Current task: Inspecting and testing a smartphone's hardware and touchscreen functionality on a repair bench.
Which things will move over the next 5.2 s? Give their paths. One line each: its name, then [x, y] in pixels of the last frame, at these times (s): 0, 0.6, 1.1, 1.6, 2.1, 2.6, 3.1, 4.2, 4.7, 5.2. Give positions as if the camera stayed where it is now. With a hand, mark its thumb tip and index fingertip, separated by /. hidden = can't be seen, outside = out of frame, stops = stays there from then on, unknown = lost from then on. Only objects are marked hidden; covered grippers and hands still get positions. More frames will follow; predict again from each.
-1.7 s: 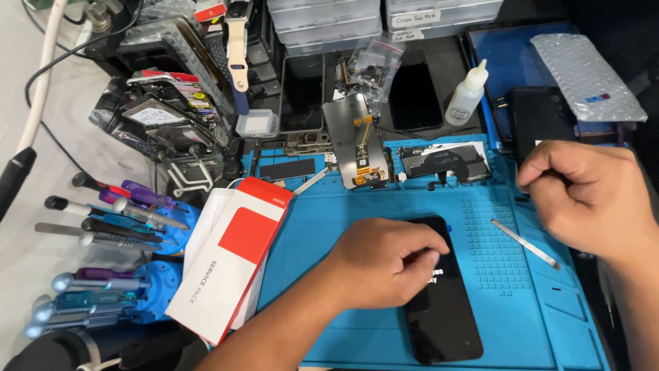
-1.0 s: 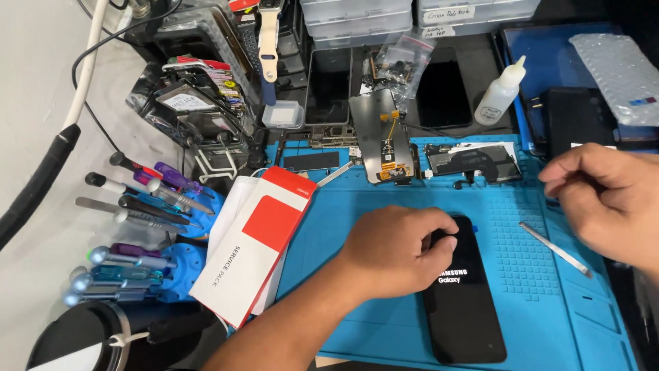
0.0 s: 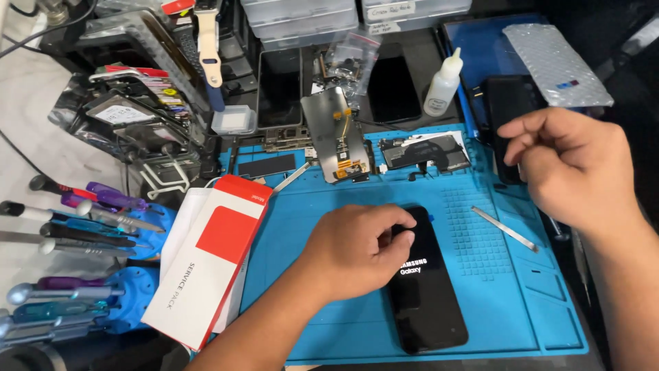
left hand: [406, 237]/[412, 231] [387, 216]/[403, 207] [385, 218]/[402, 209] [378, 216]/[386, 208] [382, 219]/[389, 211] [382, 219]/[389, 210] [382, 219]/[389, 210] [386, 224]/[389, 210] stops
right hand: [541, 154]/[503, 137] [532, 160]/[494, 148] [532, 159]/[494, 148] [479, 194]/[456, 182] [463, 200]/[456, 187] stops

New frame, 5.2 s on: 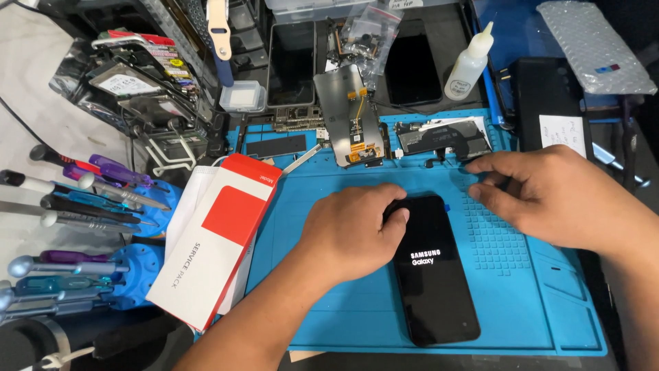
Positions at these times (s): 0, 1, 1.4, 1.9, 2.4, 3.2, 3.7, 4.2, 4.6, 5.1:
left hand: [401, 212]/[402, 198] [401, 212]/[402, 198] [399, 209]/[402, 198] [368, 209]/[380, 199] [371, 209]/[380, 201] [370, 203]/[378, 201] [373, 202]/[375, 205] [372, 201]/[375, 205] [372, 201]/[373, 207] [378, 202]/[380, 192]

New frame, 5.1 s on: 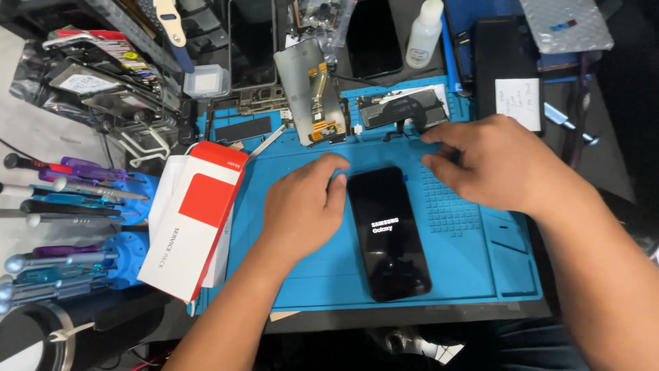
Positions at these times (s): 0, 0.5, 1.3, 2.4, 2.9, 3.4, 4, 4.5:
left hand: [342, 178]/[345, 168] [391, 309]/[359, 234] [395, 313]/[355, 234] [392, 311]/[357, 234] [390, 312]/[358, 231] [391, 306]/[357, 230] stops
right hand: [428, 162]/[425, 137] [431, 160]/[433, 154] [397, 187]/[400, 172] [411, 191]/[398, 173] [409, 180]/[390, 163] [413, 179]/[391, 166] [428, 168]/[412, 152] [427, 167]/[412, 150]

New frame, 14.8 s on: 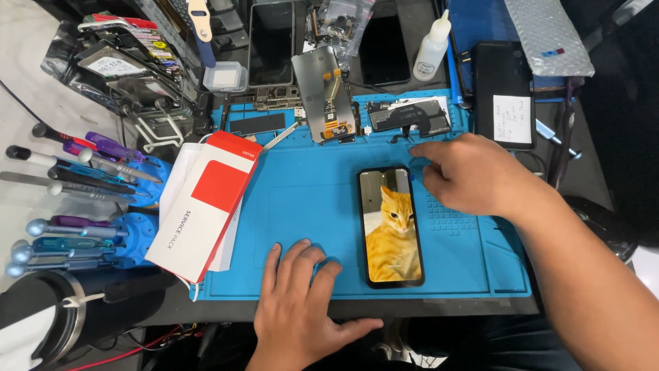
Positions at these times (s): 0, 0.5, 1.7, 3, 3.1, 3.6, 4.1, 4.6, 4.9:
right hand: [428, 171]/[413, 151] [433, 170]/[415, 153] [405, 202]/[425, 199] [397, 239]/[421, 218] [405, 205]/[419, 204] [401, 229]/[427, 213] [396, 214]/[393, 181] [399, 275]/[391, 245] [410, 319]/[394, 266]

